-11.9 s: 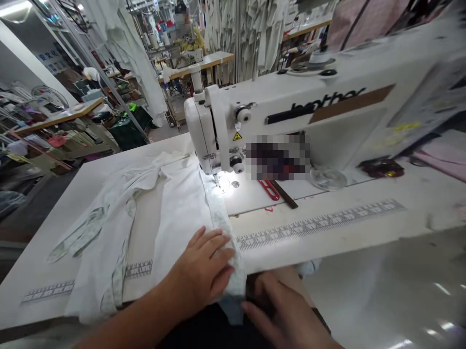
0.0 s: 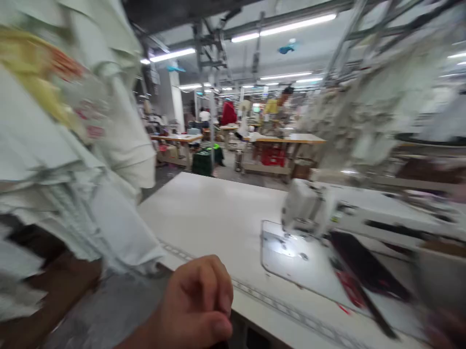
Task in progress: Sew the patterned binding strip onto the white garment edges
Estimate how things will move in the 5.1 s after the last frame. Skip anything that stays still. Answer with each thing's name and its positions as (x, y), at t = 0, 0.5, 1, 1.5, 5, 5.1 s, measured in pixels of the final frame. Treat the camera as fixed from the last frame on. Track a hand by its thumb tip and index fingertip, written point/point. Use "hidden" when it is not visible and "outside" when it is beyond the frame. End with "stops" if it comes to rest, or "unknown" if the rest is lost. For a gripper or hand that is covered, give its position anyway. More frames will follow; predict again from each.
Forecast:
white garment with patterned binding: (73, 199) (73, 199) (173, 272) (231, 315) (240, 300) (238, 301)

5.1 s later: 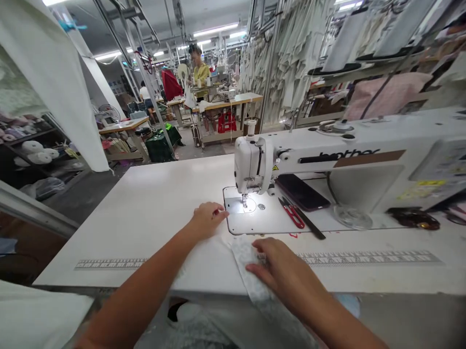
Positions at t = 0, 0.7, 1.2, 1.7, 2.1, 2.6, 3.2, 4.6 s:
white garment with patterned binding: (222, 269) (227, 276) (224, 286) (226, 280) (236, 289) (242, 294) (238, 293) (238, 284)
left hand: (226, 212)/(224, 214) (239, 241)/(240, 246) (230, 257)/(235, 266) (239, 241)/(230, 249) (241, 267)/(223, 268) (236, 263)/(223, 276) (233, 259)/(227, 267) (232, 252)/(238, 257)
right hand: (260, 264)/(258, 254) (250, 250)/(245, 246) (249, 279)/(240, 256) (242, 268)/(244, 244) (258, 257)/(240, 246) (255, 256)/(244, 242) (255, 254)/(245, 240) (250, 263)/(247, 259)

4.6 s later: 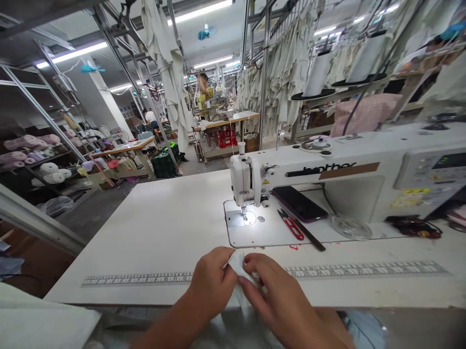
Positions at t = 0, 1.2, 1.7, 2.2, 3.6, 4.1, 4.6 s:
white garment with patterned binding: (237, 296) (226, 313) (224, 314) (177, 288) (230, 267) (233, 257) (235, 257)
left hand: (231, 264)/(237, 269) (223, 274)/(225, 276) (216, 268)/(219, 271) unknown
right hand: (247, 273)/(244, 270) (241, 286)/(235, 278) (238, 286)/(232, 276) (209, 300)/(201, 290) (254, 254)/(248, 237) (250, 245)/(248, 227) (251, 242)/(247, 228)

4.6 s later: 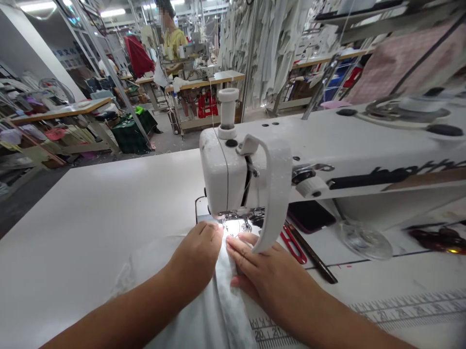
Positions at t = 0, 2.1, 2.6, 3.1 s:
white garment with patterned binding: (204, 310) (195, 327) outside outside
left hand: (215, 241)/(224, 240) (192, 339)/(195, 291) outside outside

